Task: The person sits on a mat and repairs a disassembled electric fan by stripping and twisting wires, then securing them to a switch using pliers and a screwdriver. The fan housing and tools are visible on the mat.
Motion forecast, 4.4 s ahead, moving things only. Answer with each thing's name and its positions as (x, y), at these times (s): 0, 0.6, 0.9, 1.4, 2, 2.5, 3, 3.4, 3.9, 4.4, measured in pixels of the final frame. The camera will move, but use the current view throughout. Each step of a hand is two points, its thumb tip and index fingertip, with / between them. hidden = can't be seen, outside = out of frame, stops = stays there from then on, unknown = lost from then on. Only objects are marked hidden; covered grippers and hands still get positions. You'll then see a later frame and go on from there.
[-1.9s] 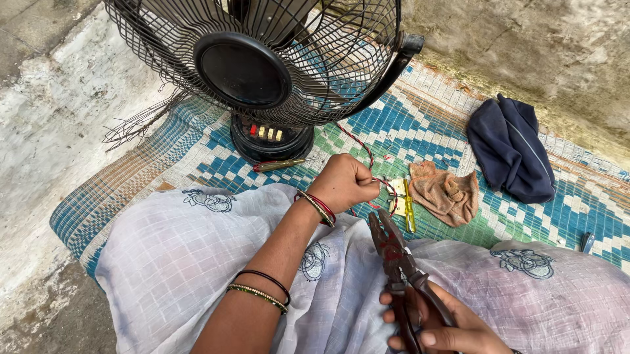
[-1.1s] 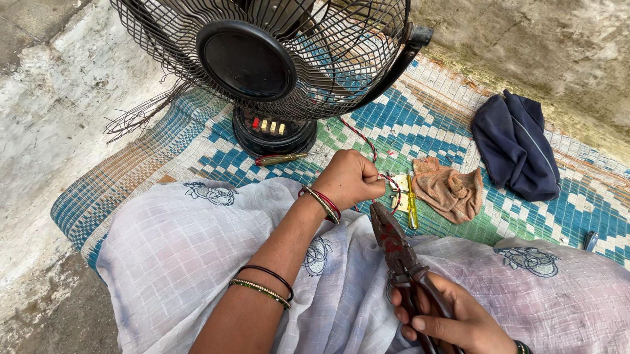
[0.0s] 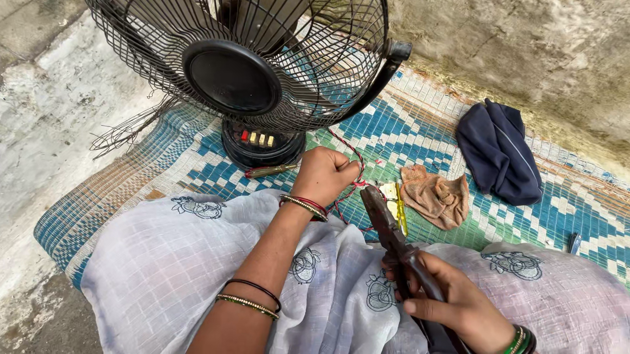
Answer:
dark-handled pliers: (406, 261) (401, 259) (401, 260) (414, 281) (497, 323) (413, 260) (406, 250) (405, 254) (401, 267) (389, 274)
red and black twisted wire: (356, 183) (358, 184) (358, 184) (372, 185) (360, 181) (353, 188) (351, 182) (348, 184) (354, 186) (356, 185)
left hand: (355, 166)/(337, 184) (356, 169)/(336, 183) (357, 170)/(335, 184) (369, 190)/(339, 194) (356, 169)/(333, 186) (361, 169)/(338, 190) (363, 164)/(340, 186) (365, 168)/(336, 188) (359, 170)/(332, 183) (355, 172)/(329, 183)
right hand: (403, 311)/(395, 268) (397, 297)/(385, 265) (401, 296)/(386, 266) (428, 319)/(403, 301) (502, 335)/(480, 314) (414, 299)/(399, 262) (411, 287)/(391, 251) (410, 292)/(386, 260) (402, 300)/(389, 281) (404, 311)/(376, 270)

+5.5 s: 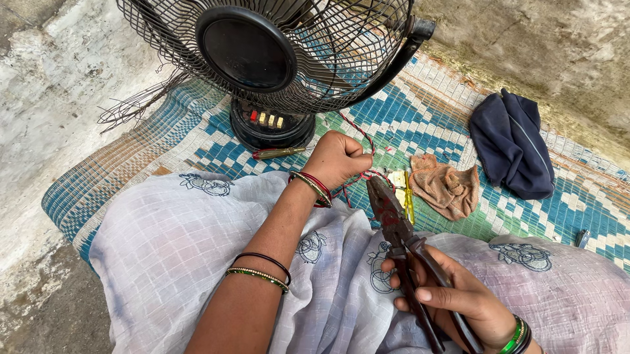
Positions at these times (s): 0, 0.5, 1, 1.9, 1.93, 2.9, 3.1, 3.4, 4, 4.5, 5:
dark-handled pliers: (411, 256) (413, 259) (475, 304) (411, 256) (411, 256) (391, 316) (450, 280) (431, 255) (422, 169) (417, 146) (417, 146)
red and black twisted wire: (367, 173) (368, 175) (354, 170) (360, 174) (360, 174) (341, 163) (349, 164) (357, 166) (361, 167) (384, 166) (392, 172)
left hand: (369, 161)/(342, 170) (371, 163)/(342, 170) (356, 151)/(325, 160) (371, 160)/(342, 171) (372, 160)/(342, 171) (343, 130)/(333, 144) (347, 145)/(328, 160) (356, 145)/(336, 162) (370, 143)/(366, 159) (377, 156)/(379, 166) (387, 164)/(387, 176)
right hand: (422, 290)/(396, 254) (416, 291)/(396, 267) (469, 340)/(443, 315) (422, 299)/(399, 261) (422, 300)/(399, 261) (441, 339)/(423, 312) (464, 331)/(446, 296) (433, 301)/(419, 257) (410, 185)/(433, 180) (402, 172)/(400, 162) (405, 175)/(400, 173)

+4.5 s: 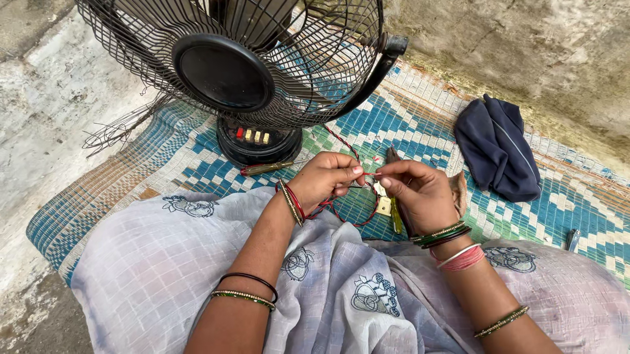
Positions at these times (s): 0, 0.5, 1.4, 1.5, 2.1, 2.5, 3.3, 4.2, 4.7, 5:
red and black twisted wire: (366, 177) (374, 184) (384, 183) (384, 184) (386, 177) (386, 180) (386, 175) (390, 180) (387, 186) (390, 182)
left hand: (359, 168)/(362, 178) (369, 176)/(370, 187) (382, 178)/(383, 172) (381, 177)/(384, 171) (382, 173)/(384, 166) (382, 175)/(385, 169) (382, 171)/(387, 164) (382, 178)/(387, 174) (382, 176)/(382, 167) (392, 184)/(389, 171)
right hand: (385, 182)/(382, 173) (387, 186)/(382, 184) (393, 176)/(390, 179) (393, 177)/(389, 178) (395, 174)/(392, 172) (399, 173)/(394, 175) (394, 171)/(392, 170) (397, 177)/(397, 178) (398, 174)/(397, 182) (396, 171)/(394, 175)

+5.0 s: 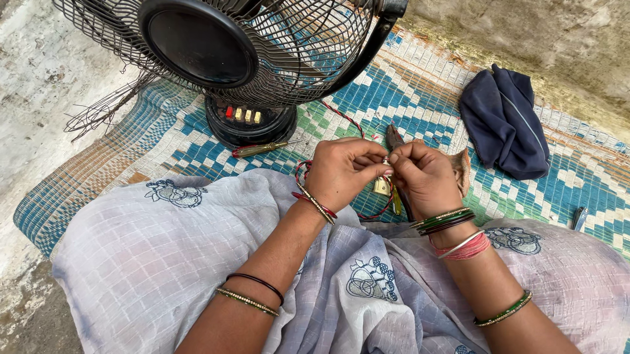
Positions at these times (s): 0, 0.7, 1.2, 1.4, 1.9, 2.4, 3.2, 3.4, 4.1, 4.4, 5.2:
dark-handled pliers: (394, 139) (394, 139) (394, 139) (394, 139) (394, 139) (397, 173) (378, 191) (373, 191) stops
red and black twisted wire: (387, 167) (380, 165) (381, 163) (386, 164) (384, 164) (359, 173) (350, 159) (352, 160) (350, 165) (350, 166) (340, 174)
left hand: (389, 169)/(386, 155) (378, 163)/(379, 158) (371, 159)/(375, 155) (380, 160)/(376, 158) (378, 162)/(381, 158) (356, 147)/(349, 144) (349, 142)/(343, 139) (352, 147)/(348, 143) (353, 152)/(350, 151) (355, 153)/(353, 151) (347, 148)/(345, 147)
right hand: (394, 156)/(392, 160) (385, 163)/(386, 162) (392, 159)/(389, 163) (393, 158)/(389, 161) (395, 163)/(391, 167) (398, 187)/(415, 184) (386, 209)/(375, 198) (376, 213)/(364, 199) (370, 216)/(358, 198) (369, 218)/(359, 201) (366, 224)/(360, 205)

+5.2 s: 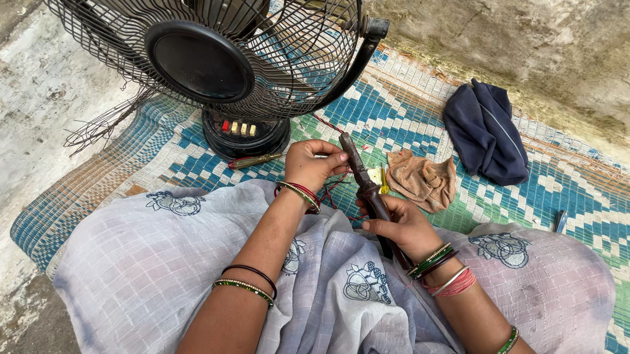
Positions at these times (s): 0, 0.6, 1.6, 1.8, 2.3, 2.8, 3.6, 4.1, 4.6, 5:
dark-handled pliers: (372, 197) (378, 195) (376, 191) (376, 192) (393, 188) (427, 175) stops
red and black twisted wire: (340, 180) (339, 181) (341, 178) (340, 181) (353, 170) (359, 178) (363, 180) (363, 176) (355, 173) (354, 175)
left hand: (346, 155)/(344, 154) (347, 158)/(347, 156) (346, 153)/(346, 152) (350, 159)/(348, 158) (348, 156)/(348, 157) (352, 180)/(351, 170) (357, 186)/(361, 175) (360, 176)/(361, 170) (356, 165)/(356, 161) (353, 169)/(353, 165)
right hand: (366, 227)/(360, 209) (377, 227)/(372, 214) (383, 221)/(365, 202) (379, 224)/(365, 207) (389, 205)/(382, 199) (401, 179)/(408, 161) (378, 178)/(375, 173) (367, 177)/(373, 172) (364, 160)/(368, 156) (364, 169)/(365, 164)

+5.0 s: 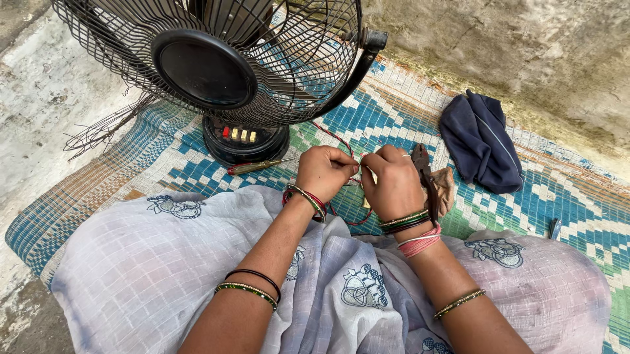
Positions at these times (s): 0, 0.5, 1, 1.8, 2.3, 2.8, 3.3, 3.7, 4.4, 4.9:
red and black twisted wire: (356, 175) (366, 168) (362, 166) (357, 170) (342, 168) (357, 165) (347, 166) (338, 163) (349, 165) (349, 163)
left hand: (355, 168)/(355, 165) (367, 169)/(364, 166) (361, 165)/(359, 162) (356, 165)/(358, 160) (332, 135)/(337, 135) (357, 174)/(355, 158) (344, 158)/(339, 152) (344, 151)/(339, 151) (346, 156)/(340, 152) (347, 158)/(340, 154)
right hand: (366, 169)/(367, 164) (376, 161)/(375, 159) (374, 159)/(374, 159) (383, 144)/(382, 148) (382, 171)/(378, 155) (367, 166)/(370, 165) (355, 154)/(357, 150) (356, 140)/(353, 142) (367, 147)/(363, 143) (355, 150)/(357, 149)

